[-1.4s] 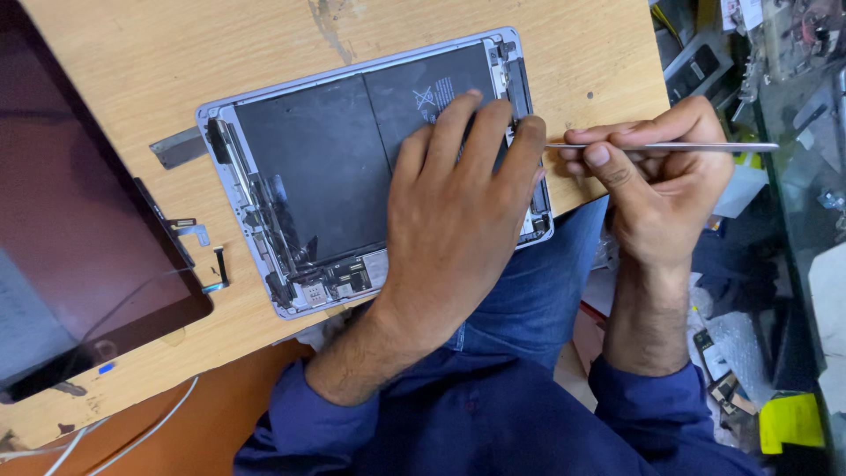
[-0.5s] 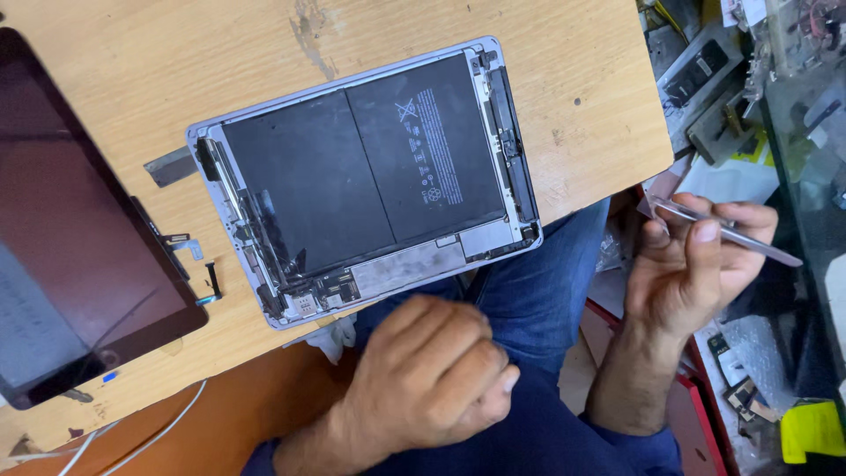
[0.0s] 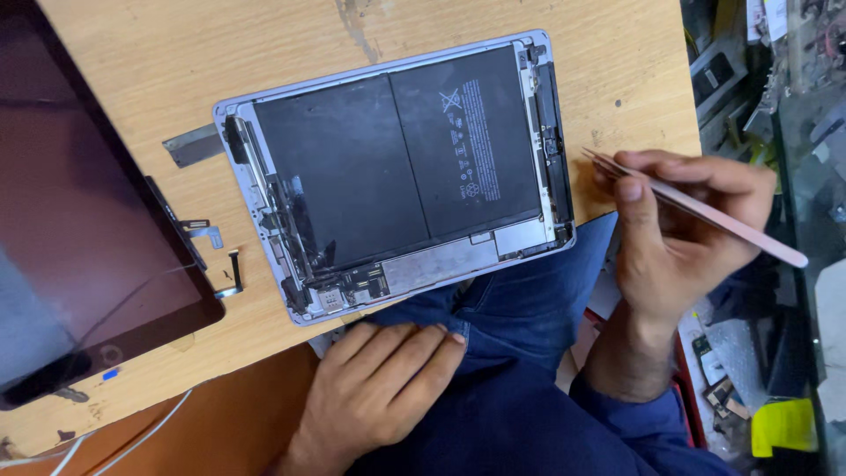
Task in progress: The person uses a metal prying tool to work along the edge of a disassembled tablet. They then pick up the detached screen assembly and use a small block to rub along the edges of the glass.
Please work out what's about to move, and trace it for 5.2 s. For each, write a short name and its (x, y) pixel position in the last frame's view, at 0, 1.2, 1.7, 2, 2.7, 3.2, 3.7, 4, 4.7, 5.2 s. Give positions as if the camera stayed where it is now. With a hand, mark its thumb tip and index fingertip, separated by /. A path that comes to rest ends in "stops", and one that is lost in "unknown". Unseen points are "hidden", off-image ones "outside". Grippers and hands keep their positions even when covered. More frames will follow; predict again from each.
opened tablet body with battery: (395, 177) (395, 177) (392, 175) (393, 179) (388, 179) (386, 178) (381, 175) (384, 177) (382, 177) (395, 200)
metal tweezers: (695, 208) (661, 185) (662, 191) (662, 188) (626, 228) (618, 235) (599, 231) (605, 236) (670, 180) (738, 196)
left hand: (446, 355)/(449, 338) (425, 291)/(405, 269) (428, 293)/(404, 268) (429, 294)/(406, 270) (429, 299)/(396, 295) (429, 295)/(393, 298) (426, 294)/(388, 301) (428, 293)/(389, 303) (427, 291)/(395, 291) (434, 305)/(401, 288)
right hand: (633, 179)/(681, 181) (595, 151)/(642, 167) (599, 151)/(642, 173) (609, 158)/(650, 165) (583, 184)/(628, 200) (580, 192)/(618, 204) (566, 179)/(594, 200) (572, 186)/(607, 205) (601, 155)/(644, 161) (713, 152)/(733, 149)

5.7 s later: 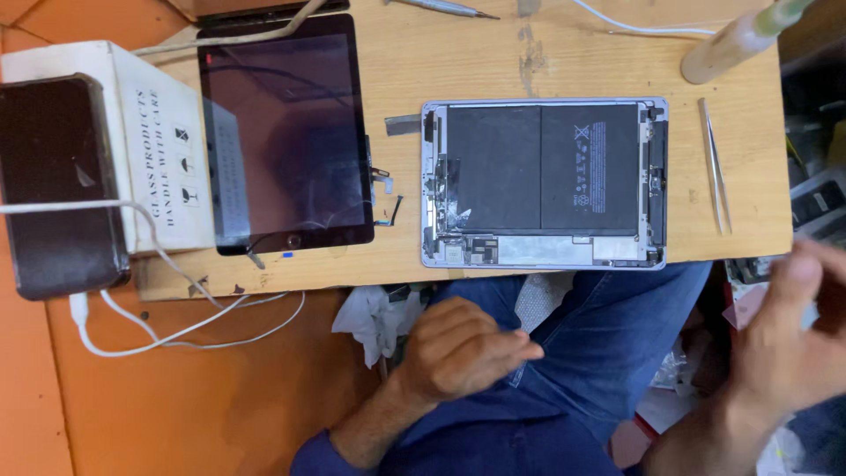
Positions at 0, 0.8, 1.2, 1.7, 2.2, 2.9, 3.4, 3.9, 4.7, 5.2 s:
opened tablet body with battery: (543, 184) (543, 184) (543, 195) (546, 207) (529, 184) (538, 127) stops
black-bordered touchscreen glass panel: (287, 136) (287, 136) (287, 136) (287, 136) (287, 136) (264, 108) (222, 33) outside (192, 31) (315, 68)
small bottle with green nozzle: (734, 45) (734, 45) (734, 45) (734, 45) (734, 45) (734, 45) outside outside outside outside
left hand: (540, 361)/(520, 340) (553, 430)/(556, 385) (462, 312)/(447, 276) (534, 374)/(541, 352) (377, 294)/(366, 270) (303, 227)/(283, 196) (231, 149)/(201, 121) (197, 73)/(161, 61) (173, 115)/(138, 107) unknown
right hand: (769, 274)/(771, 265) (636, 345)/(666, 327) (519, 314)/(530, 250) (537, 278)/(545, 227) (514, 241)/(515, 194) (602, 235)/(614, 172) outside outside outside (344, 108)/(339, 103)

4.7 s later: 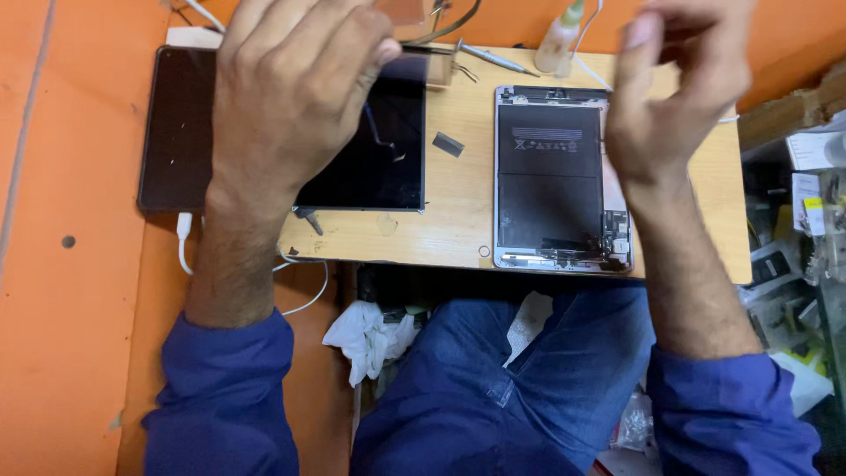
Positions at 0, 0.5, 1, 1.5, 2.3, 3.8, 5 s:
black-bordered touchscreen glass panel: (357, 33) (440, 70) (708, 241) (696, 341) (706, 343) (597, 300) (706, 386)
right hand: (621, 18)/(638, 3) (507, 63)/(515, 52) (797, 263)/(819, 258) (807, 370)/(818, 368) (800, 362)/(809, 361) (749, 297)/(745, 286) outside/(714, 306)

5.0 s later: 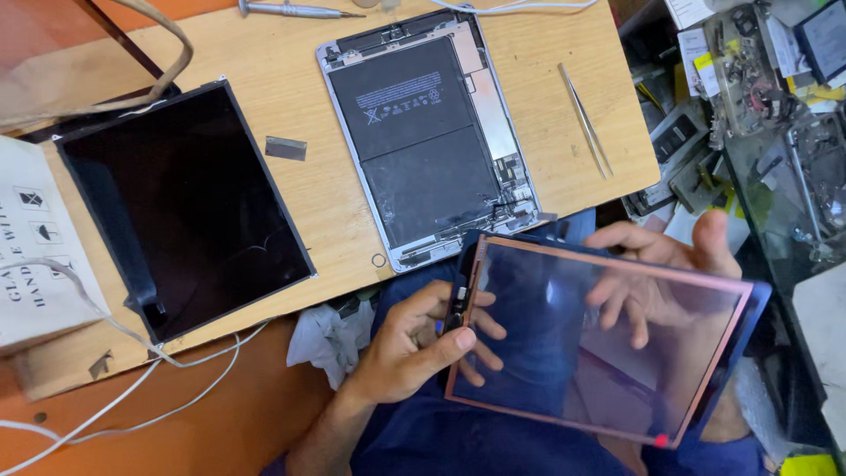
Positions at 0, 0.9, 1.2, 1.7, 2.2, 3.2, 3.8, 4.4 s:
black-bordered touchscreen glass panel: (601, 341) (465, 210) (456, 196) (454, 179) (454, 179) (446, 194) (439, 204) (437, 203)
small flat gray metal blade: (286, 148) (286, 148) (286, 148) hidden hidden (604, 268) (570, 254) (568, 252)
left hand: (466, 337)/(481, 299) (451, 338)/(438, 298) (472, 399)/(478, 377) (332, 203)/(306, 171) (347, 303)/(350, 290) (546, 314)/(546, 300) (549, 276)/(550, 267) (548, 276)/(550, 268)
right hand: (716, 249)/(596, 243) (533, 181)/(541, 127) (507, 164)/(513, 119) (632, 204)/(634, 204) (616, 285)/(617, 280) (610, 272)/(606, 253) (581, 258)/(582, 244) (578, 256)/(580, 243)

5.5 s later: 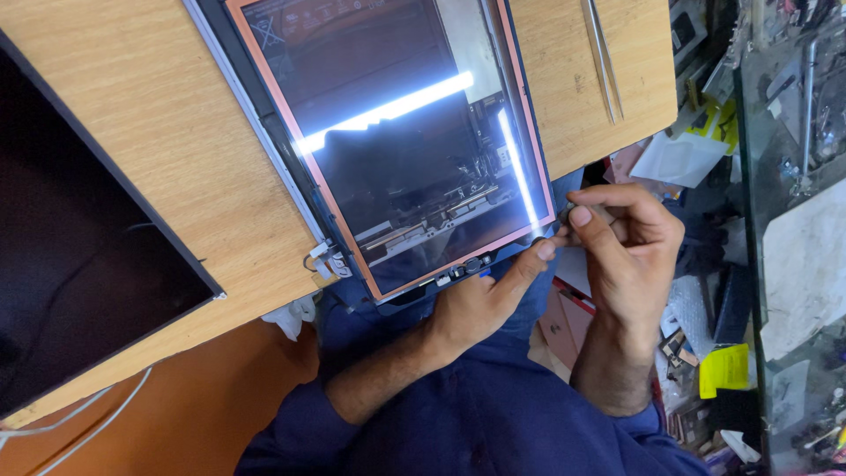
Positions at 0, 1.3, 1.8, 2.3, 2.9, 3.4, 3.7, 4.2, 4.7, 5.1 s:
black-bordered touchscreen glass panel: (390, 128) (385, 128) (383, 129) (385, 131) (385, 132) (387, 134) (396, 140) (396, 140) (407, 130) (423, 130)
small flat gray metal blade: (568, 213) (568, 213) (566, 214) (568, 221) (577, 239) (578, 301) (576, 306) hidden hidden hidden
thin blue film strip: hidden hidden hidden hidden hidden hidden hidden (525, 326) (436, 407) outside
left hand: (551, 254)/(553, 240) (545, 250)/(551, 242) (544, 250)/(547, 241) (549, 254)/(548, 237) (548, 255)/(538, 233) (539, 274)/(531, 249) (517, 333)/(504, 316) (510, 311)/(514, 305) (437, 390)/(426, 382) (198, 440)/(198, 427)
right hand: (579, 210)/(580, 198) (575, 209)/(578, 193) (575, 212)/(576, 196) (578, 220)/(579, 206) (562, 232)/(582, 224) (549, 277)/(572, 278) (543, 283)/(571, 282) (625, 230)/(633, 225) (560, 203)/(551, 220) (585, 186)/(564, 210)

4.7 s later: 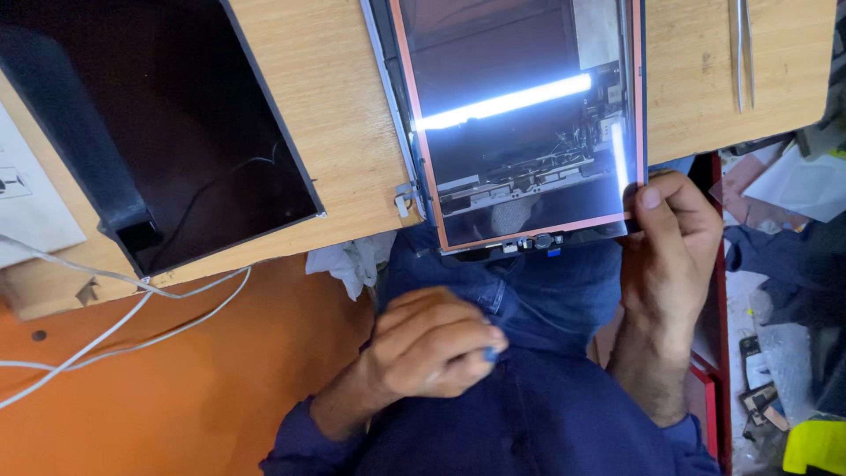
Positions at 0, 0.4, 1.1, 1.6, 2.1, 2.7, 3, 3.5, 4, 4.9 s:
black-bordered touchscreen glass panel: (520, 86) (534, 88) (503, 128) (552, 185) (507, 135) (514, 97) (510, 97) (505, 100) stops
small flat gray metal blade: hidden hidden hidden hidden hidden (691, 243) (665, 217) (660, 211) stops
thin blue film strip: (490, 354) (305, 405) hidden hidden hidden hidden hidden hidden hidden hidden
left hand: (494, 340)/(486, 328) (276, 338)/(278, 329) (477, 330)/(466, 278) (529, 300)/(524, 257) (494, 318)/(504, 246) (603, 241)/(607, 200) (621, 215)/(628, 189) (620, 218)/(627, 196) stops
right hand: (653, 194)/(639, 211) (685, 180)/(655, 205) (561, 260)/(554, 252) (616, 284)/(583, 267) (533, 242)/(510, 232) (692, 238)/(706, 212) (671, 218)/(696, 206) (669, 215)/(687, 209) (670, 216)/(683, 212) (668, 217)/(682, 216)

